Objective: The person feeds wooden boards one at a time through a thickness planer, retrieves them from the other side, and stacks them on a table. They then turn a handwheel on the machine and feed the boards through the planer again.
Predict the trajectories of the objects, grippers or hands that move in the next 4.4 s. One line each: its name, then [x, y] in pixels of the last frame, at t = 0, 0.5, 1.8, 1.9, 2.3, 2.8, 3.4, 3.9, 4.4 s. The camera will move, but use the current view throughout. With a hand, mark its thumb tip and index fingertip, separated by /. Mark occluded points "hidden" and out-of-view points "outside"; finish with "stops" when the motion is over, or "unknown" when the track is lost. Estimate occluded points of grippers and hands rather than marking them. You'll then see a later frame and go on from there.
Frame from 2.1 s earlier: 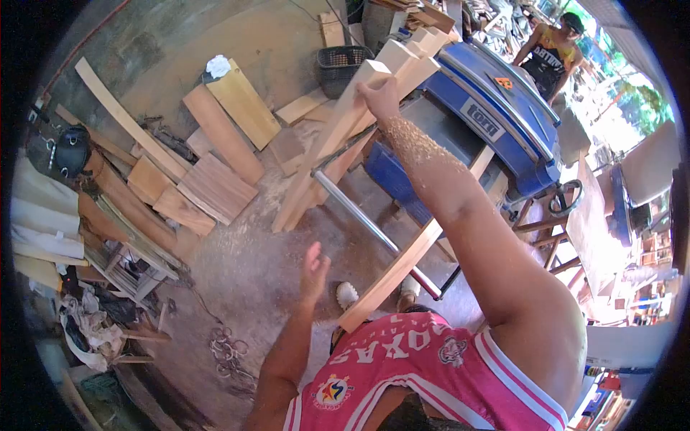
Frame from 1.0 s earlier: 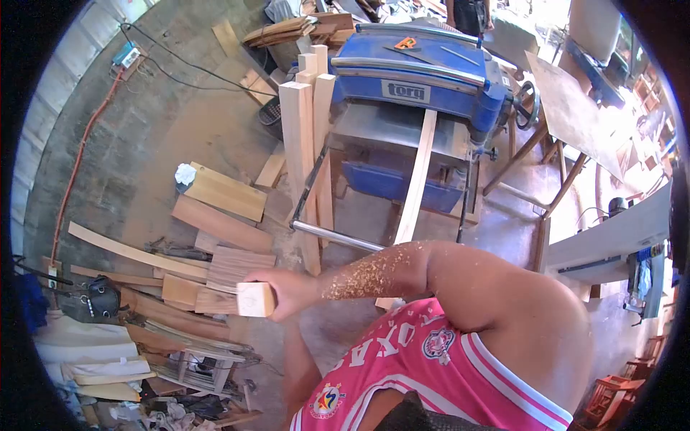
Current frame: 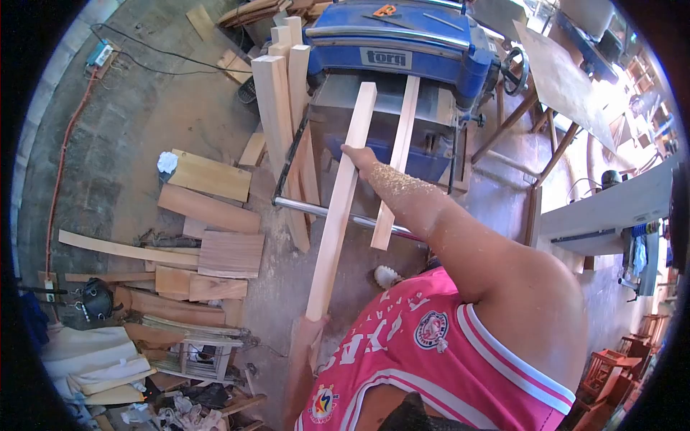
long pale wooden board: [341, 205] [353, 224] [353, 225] [352, 226] [350, 216] [351, 201] [348, 197] [351, 196] [353, 192]
left hand: [327, 317]/[320, 317] [328, 336]/[331, 337] [322, 361]/[313, 358] [329, 364]/[321, 360] [325, 358]/[314, 352] [321, 340]/[314, 340] [320, 311]/[314, 312] [317, 312]/[314, 315] [323, 295]/[319, 302]
right hand: [342, 145]/[345, 152] [359, 139]/[369, 153] [362, 156]/[369, 171] [367, 156]/[366, 173] [357, 161]/[359, 175] [358, 154]/[362, 173] [355, 162]/[362, 179] [360, 149]/[367, 166] [360, 147]/[369, 164]

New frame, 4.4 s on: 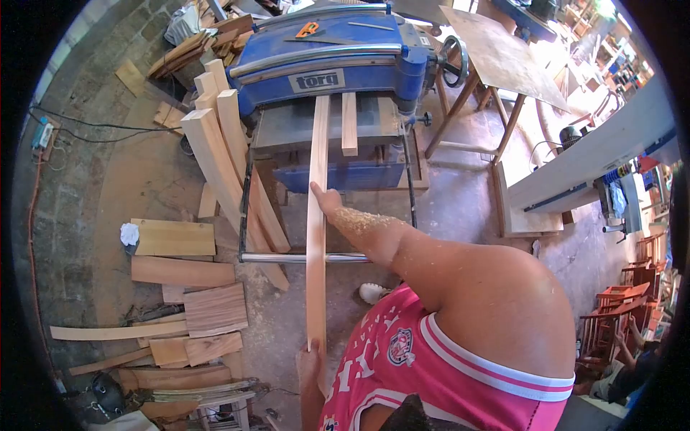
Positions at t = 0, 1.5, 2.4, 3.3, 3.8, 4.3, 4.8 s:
long pale wooden board: [316, 226] [316, 204] [316, 183] stops
long pale wooden board: [218, 183] [218, 183] [218, 183] [195, 162] [184, 193] [178, 370] outside
left hand: [316, 340]/[314, 345] [327, 301]/[307, 295] [325, 270]/[299, 258] [196, 135]/[194, 135] [170, 178]/[169, 182] [163, 412]/[145, 376] [288, 402]/[231, 358]
right hand: [311, 183]/[324, 196] [384, 227]/[392, 216] [385, 222]/[391, 216] [388, 220]/[394, 215] [388, 219]/[395, 215] [383, 216]/[386, 211] [329, 403]/[290, 379]

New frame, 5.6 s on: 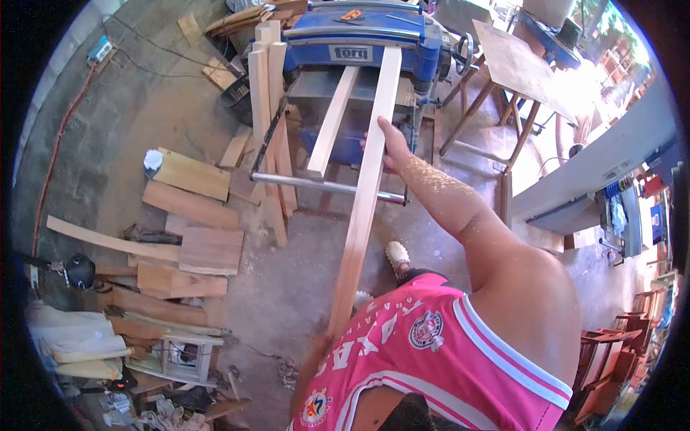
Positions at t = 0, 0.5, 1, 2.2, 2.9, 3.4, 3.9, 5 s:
long pale wooden board: [369, 183] [350, 184] [351, 176] [353, 168] [353, 165] [353, 140] [354, 148] [354, 148]
long pale wooden board: [262, 129] [262, 129] [262, 129] [262, 129] [262, 129] [262, 120] [207, 185] [296, 172]
left hand: [342, 296]/[339, 286] [319, 327]/[317, 334] [326, 285]/[327, 298] [337, 266]/[330, 277] [334, 261]/[324, 271] [339, 244]/[328, 255] [293, 269]/[280, 267] [270, 270]/[272, 280]
right hand: [380, 117]/[370, 126] [358, 134]/[354, 144] [353, 145]/[351, 158] [382, 155]/[387, 159] [345, 132]/[350, 140] [249, 88]/[268, 85] [186, 183]/[191, 164] [297, 131]/[301, 138]

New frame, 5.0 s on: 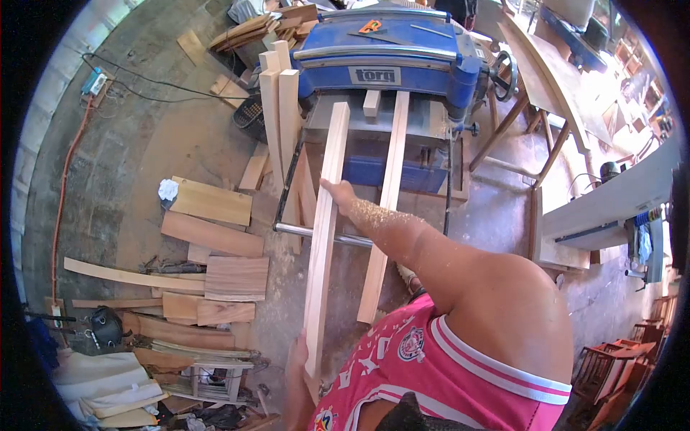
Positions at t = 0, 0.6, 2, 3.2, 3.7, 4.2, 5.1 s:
long pale wooden board: [323, 226] [332, 212] [331, 202] [335, 204] stops
long pale wooden board: [273, 129] [273, 129] [273, 131] [238, 215] [182, 351] [239, 261] [312, 229]
left hand: [302, 329]/[305, 333] [318, 293]/[310, 298] [320, 305]/[313, 314] [324, 274]/[316, 277] [252, 324]/[251, 318] [295, 376]/[304, 369] [287, 273]/[290, 277]
right hand: [321, 180]/[325, 185] [337, 176]/[345, 193] [260, 81]/[274, 63] [224, 234]/[224, 201] [135, 398]/[113, 357] [132, 124]/[153, 117] [301, 208]/[316, 214]

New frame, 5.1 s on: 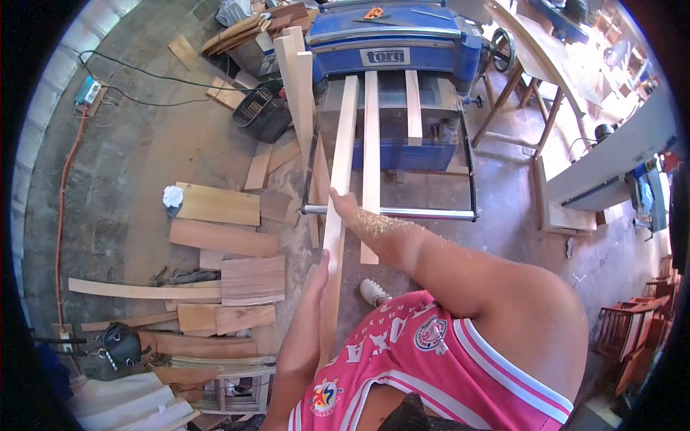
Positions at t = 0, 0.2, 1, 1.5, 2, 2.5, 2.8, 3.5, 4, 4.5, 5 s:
long pale wooden board: [337, 210] [337, 212] [344, 200] [349, 193] [350, 190] [349, 183] [349, 177] [351, 189] [349, 177] stops
long pale wooden board: [307, 119] [307, 119] [307, 119] [307, 119] [307, 119] [310, 116] [311, 119] [221, 237] [192, 205] [378, 195] [412, 208]
left hand: [325, 253]/[324, 261] [324, 253]/[332, 259] [338, 313]/[338, 315] [339, 305]/[340, 307] [341, 285]/[342, 289] [343, 269]/[343, 278] [342, 260]/[345, 271] [331, 268]/[329, 274] [300, 317]/[285, 296] [373, 327]/[375, 322] [409, 365]/[409, 359]
right hand: [330, 187]/[343, 193] [330, 188]/[345, 198] [337, 174]/[349, 187] [344, 160]/[358, 168] [333, 172]/[343, 148] [295, 82]/[315, 74] [295, 93]/[305, 87] [225, 253]/[220, 222] [92, 196]/[127, 153] [411, 108]/[404, 106] [425, 124]/[420, 135]

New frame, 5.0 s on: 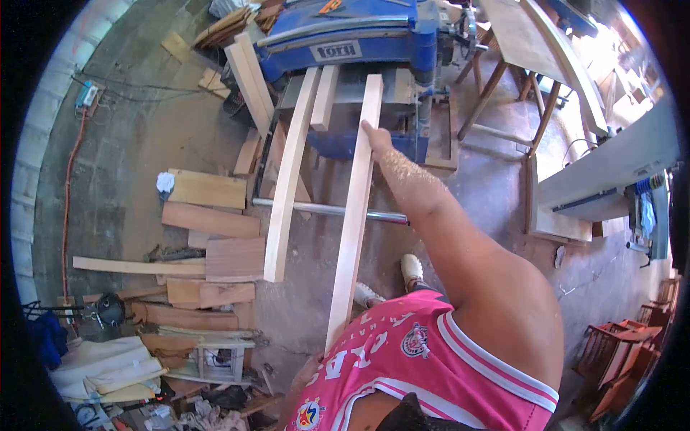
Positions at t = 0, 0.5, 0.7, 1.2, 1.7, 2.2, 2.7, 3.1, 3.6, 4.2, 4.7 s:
long pale wooden board: [356, 205] [352, 211] [346, 213] [340, 207] [337, 195] [333, 186] [315, 192] [301, 193] [318, 155] [283, 185] [215, 338]
long pale wooden board: [252, 97] [252, 97] [252, 97] [252, 97] [252, 97] [252, 97] [252, 97] [252, 97] [256, 117] [209, 193] [190, 215]
left hand: [327, 357]/[332, 352] [327, 395]/[336, 392] [323, 387]/[333, 385] [321, 332]/[327, 333] [332, 303]/[331, 314] [336, 281]/[331, 297] [333, 263]/[331, 272] [336, 250]/[337, 255] [338, 237]/[337, 245] [333, 223]/[336, 226] [249, 314]/[239, 302]
right hand: [363, 120]/[363, 131] [362, 125]/[359, 132] [354, 139]/[357, 145] [365, 140]/[349, 148] [351, 143]/[351, 153] [349, 173]/[351, 176] [349, 165]/[351, 170] [330, 143]/[344, 126] [221, 58]/[232, 40] [161, 188]/[161, 167] [61, 223]/[73, 239]

